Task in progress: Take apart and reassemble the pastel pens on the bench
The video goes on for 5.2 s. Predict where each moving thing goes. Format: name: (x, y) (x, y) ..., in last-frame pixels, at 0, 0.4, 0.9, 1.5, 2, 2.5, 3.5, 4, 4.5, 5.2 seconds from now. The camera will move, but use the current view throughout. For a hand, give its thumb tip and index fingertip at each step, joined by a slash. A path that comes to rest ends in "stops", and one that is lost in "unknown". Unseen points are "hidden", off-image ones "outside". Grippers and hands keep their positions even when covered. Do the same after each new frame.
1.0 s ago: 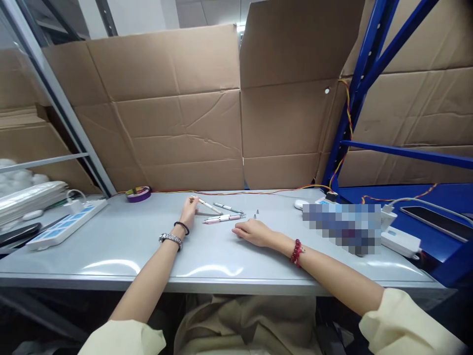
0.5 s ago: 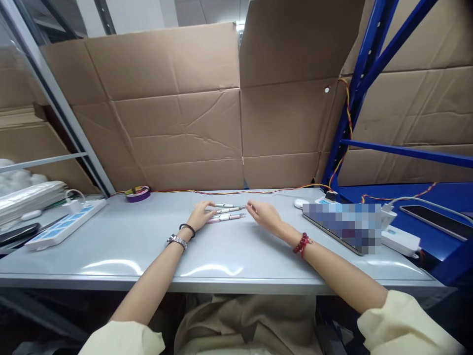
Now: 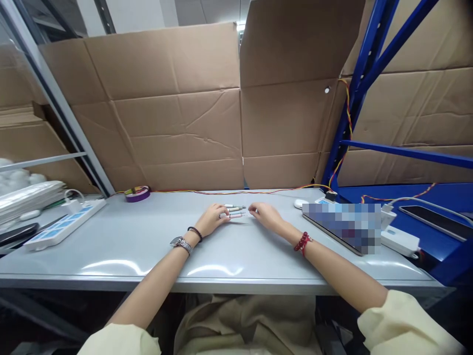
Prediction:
pink pen: (227, 216) (229, 210) (230, 214) (229, 217) (230, 216) (229, 216) (230, 217) (229, 209) (226, 208) (212, 209)
metal cone tip of pink pen: (248, 209) (245, 206) (245, 209) (244, 212) hidden hidden hidden hidden hidden (227, 225)
left hand: (231, 218)/(229, 217) (230, 212)/(230, 212) (232, 214)/(232, 218) (232, 213)/(230, 220) (235, 217)/(228, 224) (234, 216)/(227, 223) (234, 218)/(229, 220) (223, 209)/(223, 207) (212, 194)/(218, 200) (201, 190)/(200, 203)
right hand: (250, 211)/(249, 212) (246, 206)/(242, 206) (246, 209)/(244, 211) (244, 212)/(244, 215) (241, 217)/(239, 210) (243, 218)/(240, 214) (243, 217)/(244, 218) (244, 214)/(244, 217) (238, 221)/(242, 229) (244, 211)/(242, 221)

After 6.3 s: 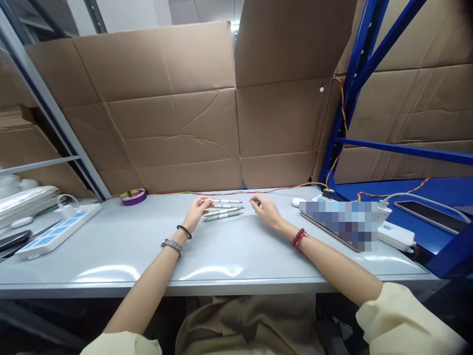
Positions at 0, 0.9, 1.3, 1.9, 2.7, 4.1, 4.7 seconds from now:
pink pen: (223, 202) (225, 214) (229, 215) stops
light blue pen: (223, 216) (225, 218) (229, 221) (232, 213) (232, 213) (232, 211) (227, 205)
left hand: (212, 198)/(213, 198) (230, 220)/(229, 213) (231, 223)/(229, 222) (233, 217)/(232, 217) (235, 222)/(234, 218) (232, 214)/(224, 215) (213, 193)/(225, 200)
right hand: (252, 202)/(249, 204) (247, 217)/(247, 216) (247, 216)/(248, 216) (243, 208)/(242, 208) (241, 213)/(240, 212) (244, 205)/(251, 220) (237, 220)/(244, 227)

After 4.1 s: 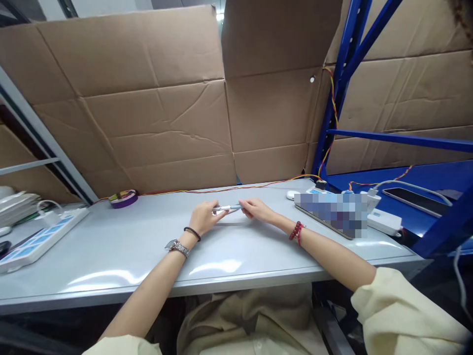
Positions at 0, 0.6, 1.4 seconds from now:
light blue pen: (227, 208) (221, 202) (208, 203)
left hand: (227, 211)/(219, 212) (207, 190)/(219, 197) (191, 195)/(191, 194)
right hand: (239, 201)/(247, 215) (232, 217)/(240, 223) (241, 201)/(239, 209)

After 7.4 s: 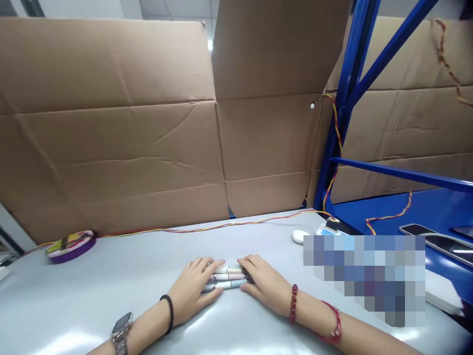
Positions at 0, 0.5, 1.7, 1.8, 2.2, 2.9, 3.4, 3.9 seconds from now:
cream pen: (224, 271) (220, 272) (173, 353) stops
pink pen: (224, 277) (221, 278) (193, 344) stops
light blue pen: (225, 285) (221, 286) outside outside (187, 349) outside outside outside
sage green pen: (225, 266) (225, 268) (200, 317) stops
metal cone tip of blue pen: hidden hidden outside outside outside outside (215, 353) hidden
left hand: (220, 287)/(226, 264) (215, 287)/(223, 268) outside outside (195, 348)/(207, 323) outside (201, 352)/(214, 343) outside/(205, 353)
right hand: (243, 286)/(235, 263) (242, 285)/(237, 262) (246, 341)/outside (242, 338)/outside outside outside outside outside

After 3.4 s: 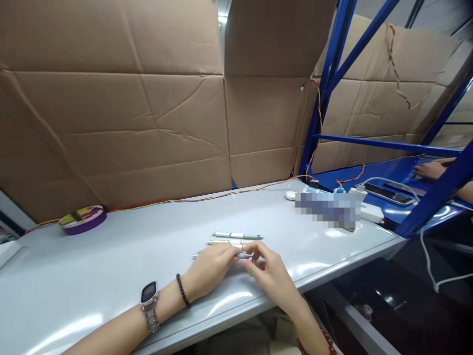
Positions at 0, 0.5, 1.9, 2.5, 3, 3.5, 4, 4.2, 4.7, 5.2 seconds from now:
pink pen: (237, 248) (237, 248) (237, 248) (237, 248) (238, 243) (252, 228) (232, 270) (232, 268) (229, 267) (229, 266)
light blue pen: (225, 256) (217, 275) (213, 271) (214, 263) (217, 256) stops
metal cone tip of pink pen: (261, 248) (261, 248) (261, 248) (261, 248) hidden hidden hidden (251, 267) (246, 263) (243, 262)
metal cone tip of blue pen: (249, 256) hidden hidden hidden (260, 268) stops
left hand: (240, 257)/(245, 256) (241, 261)/(239, 263) (234, 253)/(242, 251) (232, 250)/(241, 248) (232, 250)/(241, 246) (233, 256)/(241, 238) (241, 270)/(232, 273) (240, 271)/(241, 267) (234, 269)/(235, 268) (234, 269)/(236, 266)
right hand: (245, 258)/(244, 257) (248, 255)/(249, 265) (259, 247)/(256, 253) (259, 265)/(261, 269) (263, 247)/(259, 249) (282, 226)/(280, 244) (247, 263)/(253, 279) (245, 271)/(247, 272) (242, 268)/(242, 263) (242, 262)/(244, 269)

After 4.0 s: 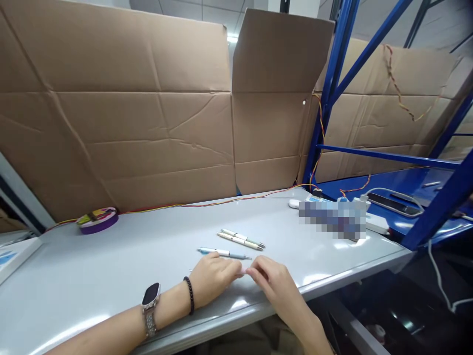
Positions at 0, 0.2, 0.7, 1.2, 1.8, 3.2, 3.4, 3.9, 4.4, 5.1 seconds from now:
cream pen: (239, 241) (239, 241) (239, 241) (239, 241) (239, 241) (239, 241) (239, 241) (236, 240) (228, 259) (227, 266)
pink pen: (235, 271) (235, 270) (232, 268) (232, 267) (230, 263) (220, 262) (221, 259) (221, 253) stops
metal cone tip of pink pen: hidden (253, 270) (249, 266) (246, 265) (247, 262) hidden (269, 267) (269, 267) hidden hidden
left hand: (243, 272)/(234, 276) (242, 274)/(243, 270) (236, 271)/(237, 272) (236, 272)/(238, 269) (236, 267)/(245, 258) (238, 265)/(242, 266) (238, 259)/(236, 260) (231, 256)/(232, 258) (236, 266)/(237, 256) (235, 265)/(237, 264)
right hand: (250, 266)/(254, 282) (247, 274)/(249, 275) (244, 271)/(244, 266) (244, 265)/(247, 273) (248, 263)/(244, 260) (266, 260)/(278, 274) (271, 249)/(272, 260) (259, 242)/(259, 247) (256, 252)/(255, 263) (249, 259)/(249, 270)

